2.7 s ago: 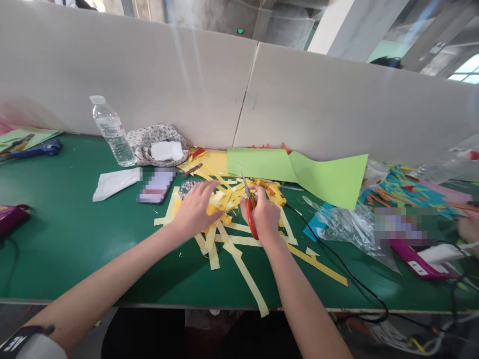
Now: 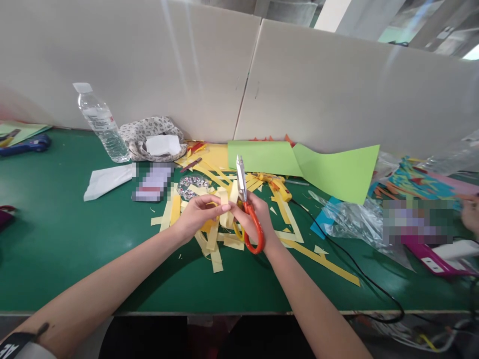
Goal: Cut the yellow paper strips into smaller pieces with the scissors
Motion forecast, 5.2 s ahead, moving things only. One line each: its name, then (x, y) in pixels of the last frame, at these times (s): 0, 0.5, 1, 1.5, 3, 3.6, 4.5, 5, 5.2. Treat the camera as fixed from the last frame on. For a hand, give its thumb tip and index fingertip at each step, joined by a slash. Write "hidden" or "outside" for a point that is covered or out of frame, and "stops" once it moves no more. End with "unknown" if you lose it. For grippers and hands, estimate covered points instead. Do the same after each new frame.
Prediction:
red and yellow handled scissors: (245, 203) (243, 205) (255, 198) (254, 196) (279, 191) (281, 191) (279, 190) (262, 195) (271, 194)
pale yellow paper strip: (225, 204) (225, 206) (224, 217) (226, 219) (243, 205) (243, 204) (243, 205) (230, 214) (228, 213)
left hand: (228, 207)/(223, 207) (226, 208)/(222, 207) (231, 216)/(222, 213) (234, 226)/(225, 212) (235, 219)/(233, 217) (234, 220)/(233, 214) (234, 222)/(232, 216) (233, 217)/(231, 217) (233, 212)/(231, 215)
right hand: (228, 206)/(237, 206) (228, 215)/(232, 209) (232, 204)/(242, 196) (232, 204)/(242, 194) (258, 187)/(269, 184) (259, 187)/(271, 184) (257, 187)/(267, 183) (240, 195)/(251, 189) (252, 188)/(258, 186)

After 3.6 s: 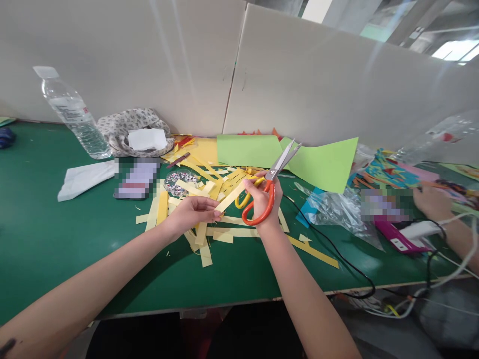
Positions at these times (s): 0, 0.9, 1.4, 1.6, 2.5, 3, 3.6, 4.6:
red and yellow handled scissors: (267, 182) (266, 182) (248, 187) (257, 186) (254, 185) (240, 190) (239, 191) (228, 195)
pale yellow paper strip: (231, 197) (230, 198) (217, 208) (216, 207) (223, 194) (204, 185) (201, 180) (191, 168)
left hand: (222, 214)/(221, 208) (222, 216)/(220, 210) (221, 210)/(220, 211) (221, 206)/(219, 209) (216, 202)/(214, 201) (194, 176)/(193, 180) (215, 198)/(211, 200) (206, 184)/(203, 191)
right hand: (246, 180)/(258, 176) (244, 180)/(254, 176) (227, 188)/(238, 182) (239, 181)/(245, 179) (233, 188)/(243, 180) (221, 199)/(229, 188) (218, 197)/(226, 188) (211, 205)/(221, 185)

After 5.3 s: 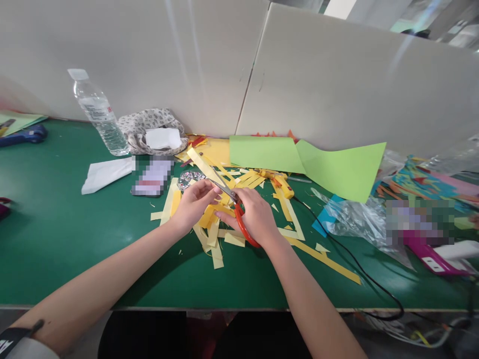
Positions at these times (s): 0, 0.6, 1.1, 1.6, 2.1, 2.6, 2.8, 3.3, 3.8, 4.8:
pale yellow paper strip: (207, 170) (206, 169) (205, 170) (204, 169) (204, 169) (205, 169) (205, 168) (208, 173) (207, 173) (210, 179)
right hand: (219, 214)/(229, 195) (220, 212)/(232, 200) stops

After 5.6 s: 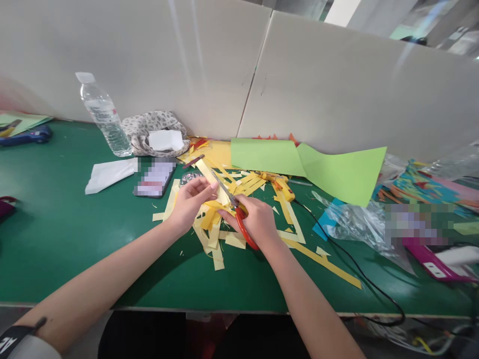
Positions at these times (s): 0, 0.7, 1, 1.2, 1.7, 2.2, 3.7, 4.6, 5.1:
pale yellow paper strip: (213, 181) (214, 180) (215, 180) (214, 181) (213, 181) (216, 185) (224, 195) (228, 201) (228, 201)
left hand: (217, 185)/(215, 187) (220, 189)/(215, 187) (216, 186)/(212, 185) (212, 182)/(209, 182) (212, 180)/(209, 182) (217, 186)/(215, 188) (223, 192)/(222, 196) (229, 199)/(226, 204) (229, 200)/(226, 203)
right hand: (222, 211)/(233, 206) (223, 210)/(232, 206) (224, 211)/(233, 206) (223, 211)/(233, 207) (221, 212)/(233, 202) (219, 214)/(233, 204) (222, 214)/(234, 206) (231, 212)/(235, 206) (232, 210)/(236, 205)

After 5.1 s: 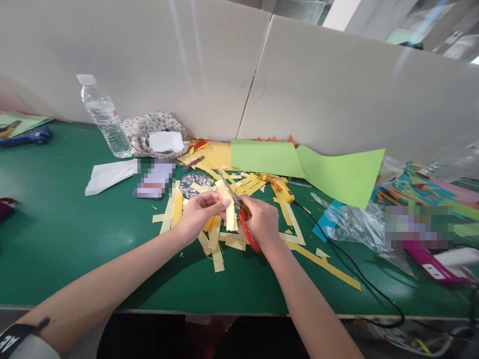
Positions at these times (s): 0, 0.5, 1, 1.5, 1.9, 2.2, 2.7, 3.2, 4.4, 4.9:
red and yellow handled scissors: (240, 206) (250, 203) (249, 201) (248, 200) (248, 200) (249, 200) (250, 200) (249, 201) (244, 205) (238, 207)
pale yellow paper strip: (228, 203) (223, 200) (222, 196) (221, 197) (220, 197) (221, 197) (221, 195) (222, 196) (226, 197) (226, 201)
left hand: (230, 202)/(226, 205) (221, 193)/(218, 195) (213, 182)/(214, 187) (211, 178)/(210, 182) (211, 178)/(209, 182) (211, 178)/(208, 183) (211, 180)/(211, 183) (222, 189)/(220, 195) (221, 190)/(219, 192) (223, 193)/(220, 196)
right hand: (233, 211)/(236, 207) (226, 212)/(236, 203) (228, 212)/(236, 203) (227, 213)/(236, 202) (228, 211)/(236, 202) (227, 213)/(236, 203) (228, 211)/(237, 202) (229, 212)/(236, 203) (224, 213)/(235, 195) (219, 219)/(232, 205)

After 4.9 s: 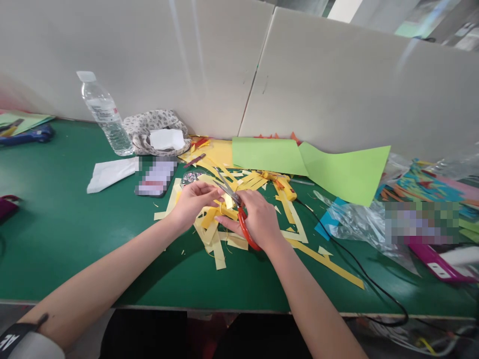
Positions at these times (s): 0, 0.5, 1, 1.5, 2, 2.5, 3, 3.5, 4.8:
red and yellow handled scissors: (239, 204) (241, 205) (246, 202) (239, 204) (240, 205) (240, 205) (245, 202) (251, 198) (257, 194)
pale yellow paper strip: (228, 198) (227, 199) (226, 196) (225, 197) (225, 198) (224, 199) (225, 197) (220, 188) hidden
left hand: (224, 191)/(221, 194) (224, 192)/(222, 195) (223, 192)/(221, 192) (222, 191)/(218, 193) (222, 191)/(220, 192) (221, 192)/(219, 193) (222, 192)/(220, 195) (223, 195)/(216, 190) (229, 219)/(226, 225)
right hand: (220, 216)/(233, 203) (223, 216)/(235, 205) (225, 211)/(238, 192) (222, 215)/(234, 202) (221, 215)/(235, 204) (222, 216)/(235, 206) (227, 208)/(238, 203) (238, 195)/(244, 194) (253, 196)/(252, 188)

